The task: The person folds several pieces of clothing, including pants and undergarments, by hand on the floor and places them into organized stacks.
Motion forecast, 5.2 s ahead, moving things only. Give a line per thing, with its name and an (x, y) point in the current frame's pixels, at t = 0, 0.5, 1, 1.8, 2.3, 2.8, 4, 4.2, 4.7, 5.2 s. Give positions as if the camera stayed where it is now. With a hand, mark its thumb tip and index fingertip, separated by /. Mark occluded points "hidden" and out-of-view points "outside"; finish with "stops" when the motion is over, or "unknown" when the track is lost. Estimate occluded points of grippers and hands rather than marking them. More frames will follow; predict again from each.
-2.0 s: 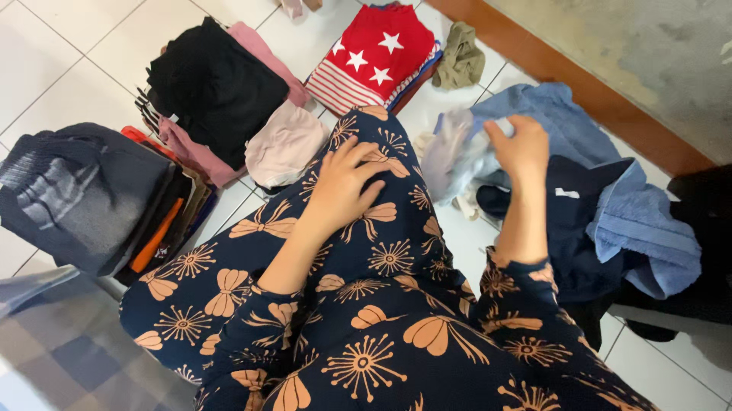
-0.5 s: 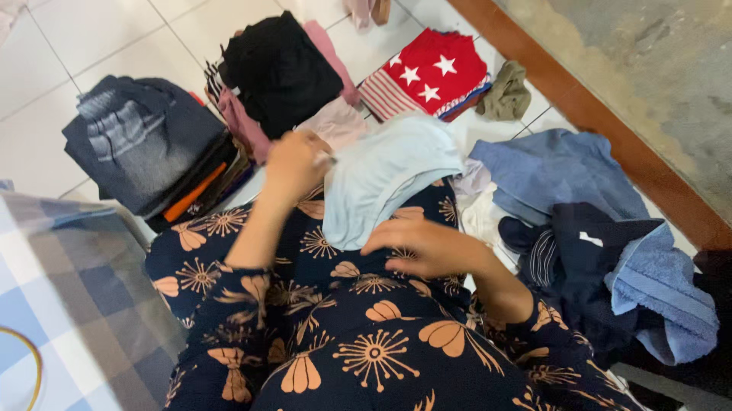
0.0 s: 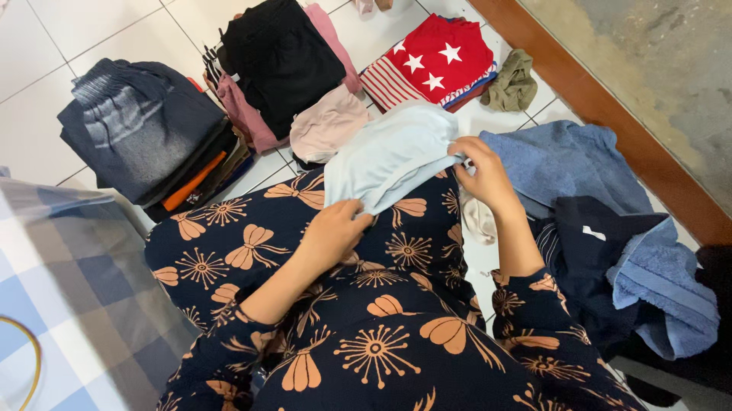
light blue underwear: (391, 155) (411, 189) (427, 189) (411, 173) (385, 161) (345, 118) (329, 112) stops
pale lavender underwear: (480, 164) (480, 164) (480, 164) (480, 164) (480, 164) (480, 164) (476, 160) (496, 115) (502, 84) (465, 93)
left hand: (360, 233)/(368, 219) (357, 271)/(364, 265) (340, 185)/(351, 164) (338, 222)/(346, 210) (353, 151)/(358, 155) (330, 101)/(333, 92) (416, 159)/(426, 131) (437, 150)/(442, 114) (428, 96)/(434, 93) (428, 90)/(417, 68)
right hand: (457, 168)/(451, 151) (534, 180)/(528, 173) (520, 130)/(522, 117) (516, 165)/(510, 152) (377, 153)/(407, 110) (355, 108)/(361, 66) (488, 142)/(494, 137) (521, 99)/(509, 98) (519, 106)/(519, 11) (489, 110)/(504, 12)

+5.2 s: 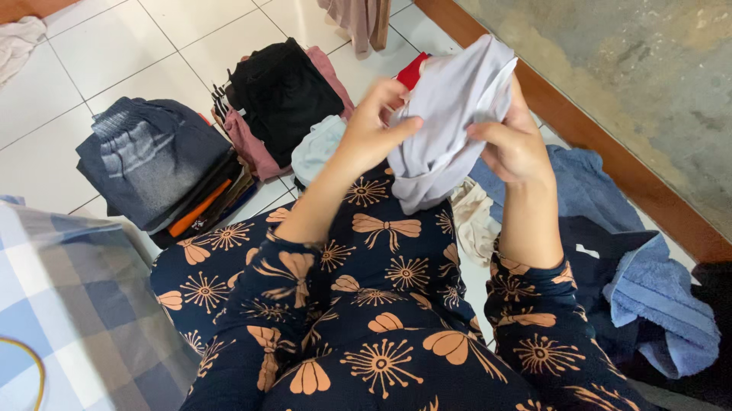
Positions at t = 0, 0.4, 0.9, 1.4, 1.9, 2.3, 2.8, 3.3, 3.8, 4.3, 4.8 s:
pale lavender underwear: (451, 123) (413, 139) (354, 170) (387, 161) (367, 161) (367, 133) (394, 183) (388, 187) (381, 173) (382, 180) (383, 198)
left hand: (419, 120)/(408, 101) (396, 116)/(412, 113) (284, 133)/(297, 136) (348, 180)/(330, 157) (300, 163)/(308, 147) (243, 135)/(255, 137) (257, 175)/(258, 182) (347, 190)/(347, 181) (381, 230)/(372, 208) (365, 212)/(354, 189) (352, 224)/(346, 230)
right hand: (475, 138)/(484, 54) (428, 146)/(411, 103) (411, 154)/(410, 153) (439, 141)/(449, 124) (428, 145)/(428, 142) (511, 98)/(492, 94) (558, 127)/(553, 145) (441, 165)/(435, 157) (396, 228)/(399, 220) (408, 228)/(399, 219) (435, 229)/(426, 214)

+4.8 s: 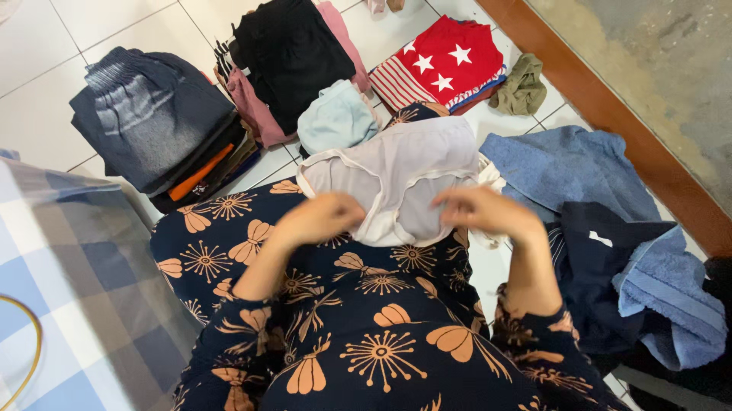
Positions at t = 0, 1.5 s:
pale lavender underwear: (395, 180) (385, 206)
left hand: (360, 206)/(353, 212) (374, 248)/(381, 207)
right hand: (446, 215)/(438, 199) (442, 241)/(439, 209)

